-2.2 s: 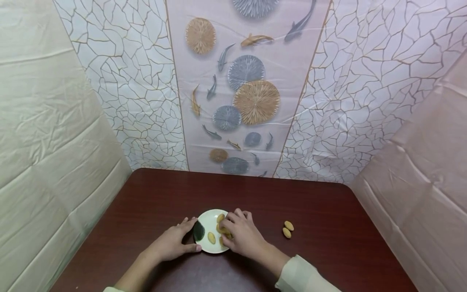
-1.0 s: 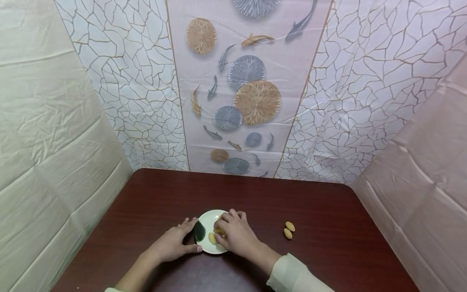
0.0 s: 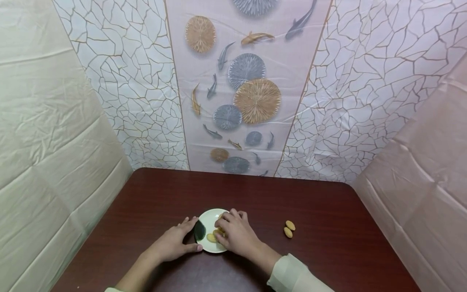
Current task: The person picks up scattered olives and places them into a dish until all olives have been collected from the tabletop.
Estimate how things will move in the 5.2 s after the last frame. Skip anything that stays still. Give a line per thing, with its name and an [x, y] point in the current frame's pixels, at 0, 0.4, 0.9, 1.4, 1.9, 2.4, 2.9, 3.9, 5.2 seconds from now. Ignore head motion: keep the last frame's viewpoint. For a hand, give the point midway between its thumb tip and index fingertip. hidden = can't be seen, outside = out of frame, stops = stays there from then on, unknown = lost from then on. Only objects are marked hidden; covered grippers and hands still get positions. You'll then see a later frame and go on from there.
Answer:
right hand: [220, 230] [225, 231] [237, 228] [249, 227] [263, 226] [277, 227] [290, 231] [291, 232] [284, 232]

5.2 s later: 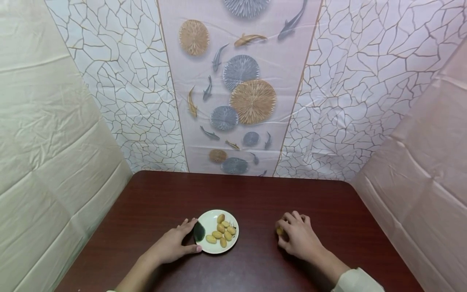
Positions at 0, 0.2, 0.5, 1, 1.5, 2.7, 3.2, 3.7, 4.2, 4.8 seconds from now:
yellow olive: [279, 230] [277, 230] [273, 231] [261, 230] [251, 230] [230, 226] [222, 226] [218, 227] [215, 228] [214, 228]
right hand: [282, 231] [280, 232] [275, 232] [265, 232] [254, 231] [233, 227] [226, 226] [221, 227] stops

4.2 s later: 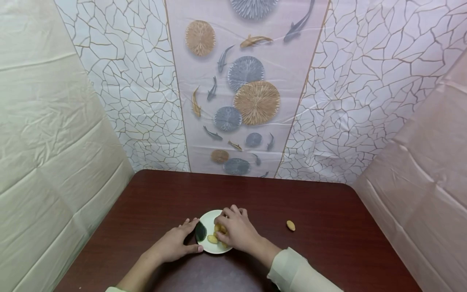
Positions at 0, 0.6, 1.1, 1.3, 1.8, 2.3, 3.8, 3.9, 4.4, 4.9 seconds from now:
right hand: [220, 228] [220, 228] [219, 227] [218, 227] [219, 227] [222, 227] [252, 225] [254, 225] [264, 223] [273, 221]

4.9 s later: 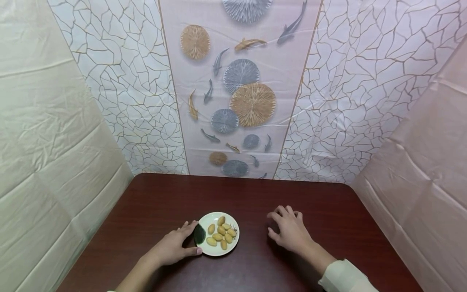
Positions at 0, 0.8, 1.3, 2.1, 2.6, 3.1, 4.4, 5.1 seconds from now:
yellow olive: hidden hidden [289, 226] [289, 225] [289, 226] [289, 227] [260, 226] [243, 224]
right hand: [272, 222] [285, 225] [290, 225] [291, 225] [291, 225] [290, 226] [262, 225] [246, 224]

